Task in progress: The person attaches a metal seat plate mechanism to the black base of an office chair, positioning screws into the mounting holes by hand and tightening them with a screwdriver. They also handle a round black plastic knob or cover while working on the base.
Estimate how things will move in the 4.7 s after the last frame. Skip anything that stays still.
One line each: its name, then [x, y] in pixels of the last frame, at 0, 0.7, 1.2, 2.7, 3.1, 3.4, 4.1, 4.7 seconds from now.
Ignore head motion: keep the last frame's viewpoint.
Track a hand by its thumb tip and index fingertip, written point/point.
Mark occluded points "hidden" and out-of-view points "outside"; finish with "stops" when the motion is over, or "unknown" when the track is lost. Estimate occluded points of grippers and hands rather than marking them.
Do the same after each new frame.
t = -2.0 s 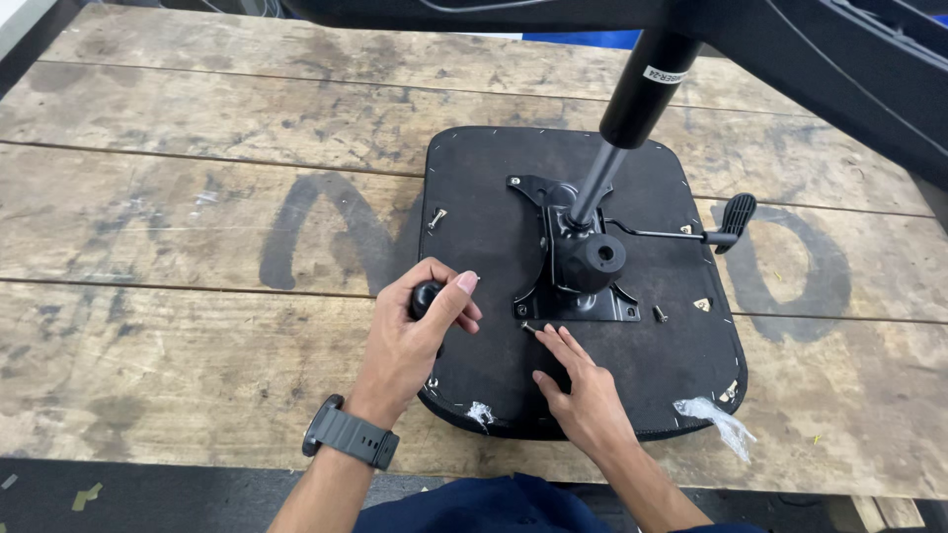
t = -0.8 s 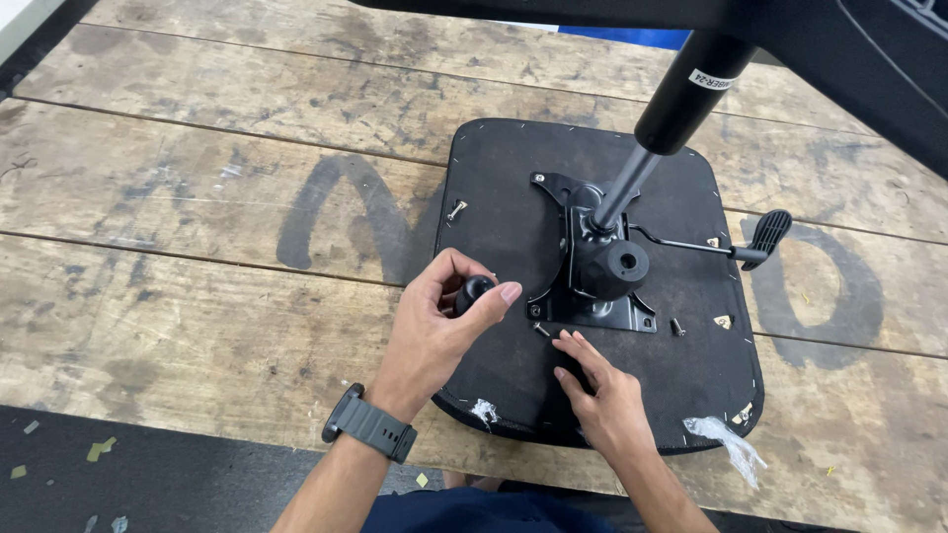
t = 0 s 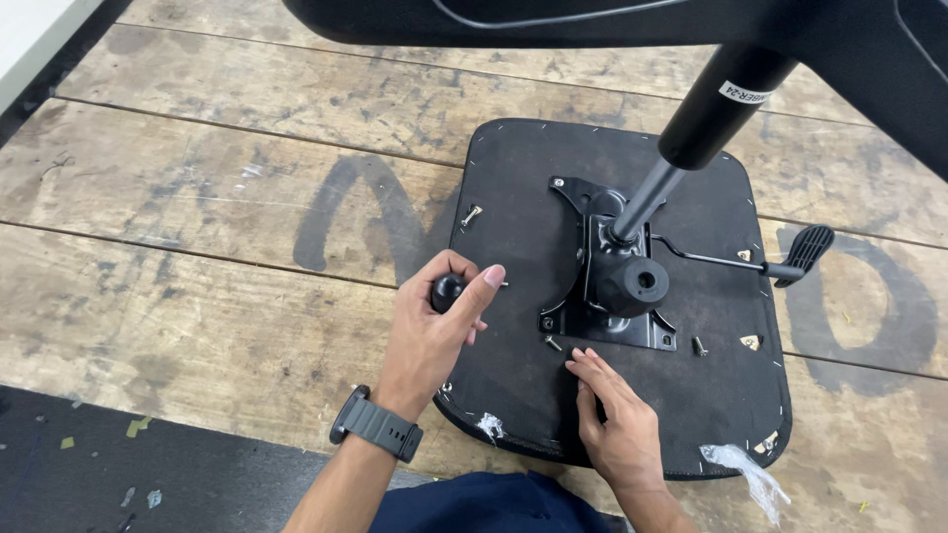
black-handled screwdriver: [449, 295] [445, 302] [448, 308] [486, 290] [462, 289] [427, 293] [425, 324] [441, 325]
left hand: [496, 271]/[485, 296] [491, 276]/[480, 310] [484, 271]/[476, 321] [526, 259]/[510, 309] [492, 251]/[489, 300] [447, 250]/[459, 301] [410, 243]/[440, 265] [426, 245]/[448, 288]

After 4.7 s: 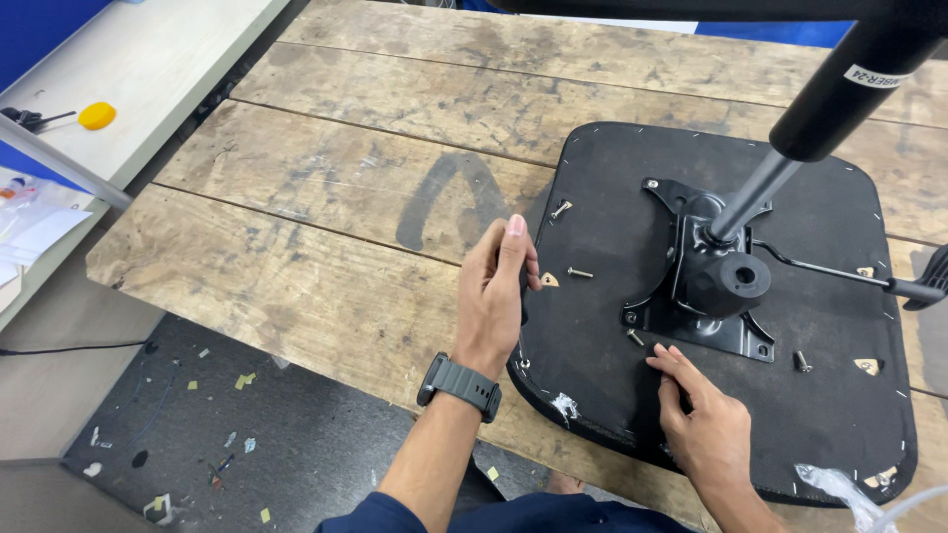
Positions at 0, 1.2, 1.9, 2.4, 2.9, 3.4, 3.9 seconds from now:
black-handled screwdriver: [523, 296] [527, 284] [550, 290] [539, 273] [524, 302] [519, 300] [510, 291]
left hand: [515, 219]/[532, 263] [554, 252]/[559, 255] [604, 262]/[570, 282] [592, 251]/[571, 278] [509, 242]/[541, 259] [556, 277]/[526, 297] [556, 262]/[553, 293]

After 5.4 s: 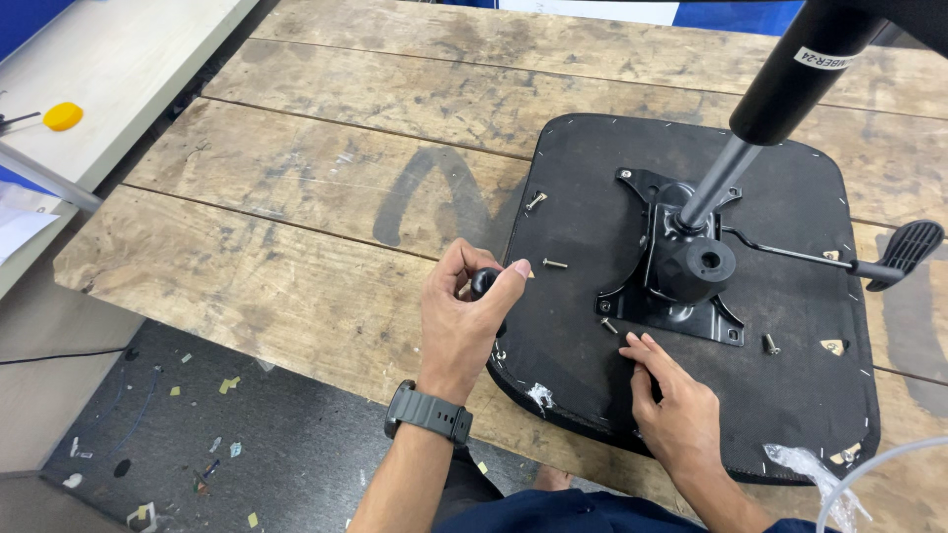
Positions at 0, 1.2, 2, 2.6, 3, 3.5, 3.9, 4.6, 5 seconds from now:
black-handled screwdriver: [486, 286] [471, 285] [486, 295] [463, 296] [472, 299] [492, 304] [495, 299] [466, 300] [474, 304]
left hand: [520, 266]/[496, 288] [506, 259]/[505, 285] [488, 257]/[498, 266] [499, 264]/[493, 287] [518, 271]/[503, 300] [472, 262]/[513, 273] [527, 283]/[501, 290] [511, 270]/[511, 297] [487, 276]/[504, 304]

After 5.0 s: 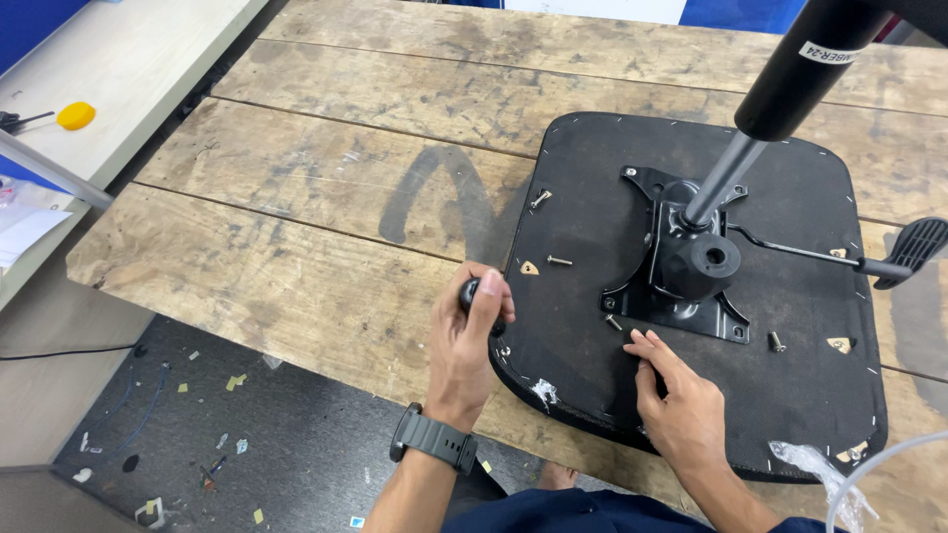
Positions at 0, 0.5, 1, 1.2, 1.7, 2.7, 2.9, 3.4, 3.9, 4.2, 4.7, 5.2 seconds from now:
black-handled screwdriver: [478, 302] [495, 300] [462, 306] [462, 300] [469, 300] [486, 298] [489, 296] [509, 300] [502, 297] [488, 292] [497, 291] [485, 290]
left hand: [491, 274]/[508, 302] [504, 269]/[512, 281] [481, 272]/[488, 288] [488, 261]/[501, 280] [484, 263]/[498, 291] [524, 268]/[502, 286] [530, 268]/[523, 294] [500, 254]/[538, 272] [534, 275]/[508, 281] [527, 268]/[523, 295] [499, 260]/[514, 257] [527, 265]/[504, 261]

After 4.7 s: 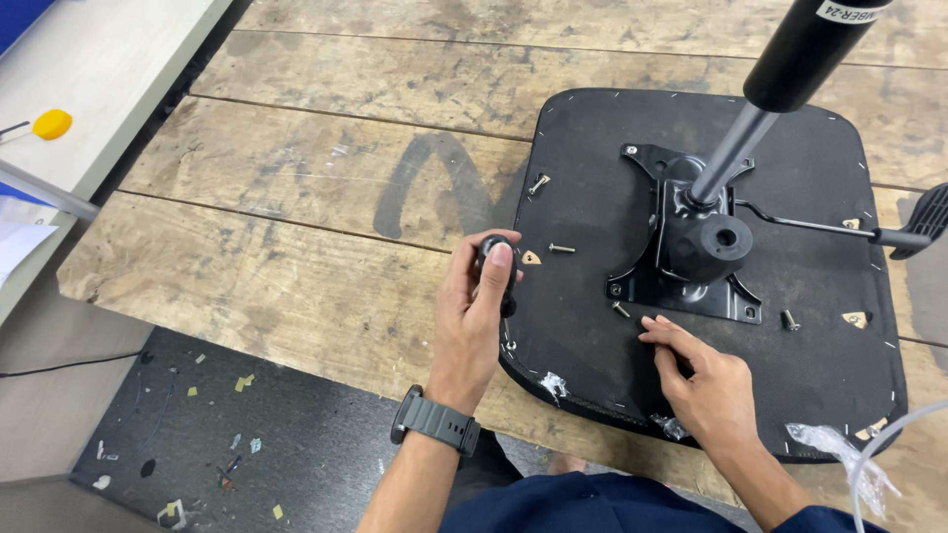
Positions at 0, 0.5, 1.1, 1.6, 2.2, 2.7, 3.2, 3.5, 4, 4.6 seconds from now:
black-handled screwdriver: [502, 281] [489, 281] [487, 284] [499, 285] [510, 278] [504, 279] [517, 275] [519, 266] [520, 261] [512, 256]
left hand: [502, 248]/[517, 244] [532, 252]/[508, 249] [534, 254]/[522, 273] [551, 255]/[536, 272] [564, 252]/[546, 274] [554, 254]/[537, 278] [512, 240]/[538, 256] [535, 247]/[552, 259] [543, 236]/[561, 252] [553, 229]/[526, 238]

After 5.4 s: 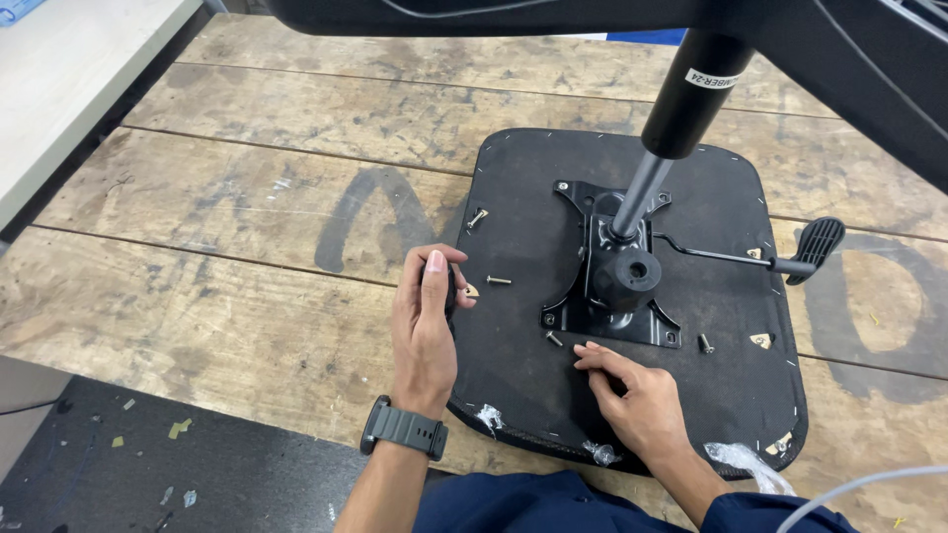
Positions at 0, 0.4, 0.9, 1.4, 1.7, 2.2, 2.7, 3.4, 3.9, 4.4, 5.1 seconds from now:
black-handled screwdriver: [449, 293] [432, 290] [436, 290] [426, 288] [423, 290] [441, 314] [418, 318] [412, 318] [405, 318] [460, 308] [431, 307]
left hand: [434, 256]/[464, 266] [471, 260]/[447, 278] [467, 257]/[472, 288] [445, 253]/[453, 266] [465, 254]/[434, 268] [416, 256]/[460, 274] [421, 260]/[410, 273] [400, 246]/[410, 271] [353, 252]/[393, 271] [467, 290]/[473, 277] [394, 276]/[450, 283]
right hand: [593, 374]/[583, 366] [592, 375]/[583, 366] [593, 373]/[583, 366] [595, 372]/[584, 361] [593, 370]/[584, 361] [595, 374]/[586, 364] [596, 373]/[586, 364] [596, 374]/[585, 365] [565, 329]/[552, 314] [441, 315]/[439, 260] [423, 329]/[412, 275]

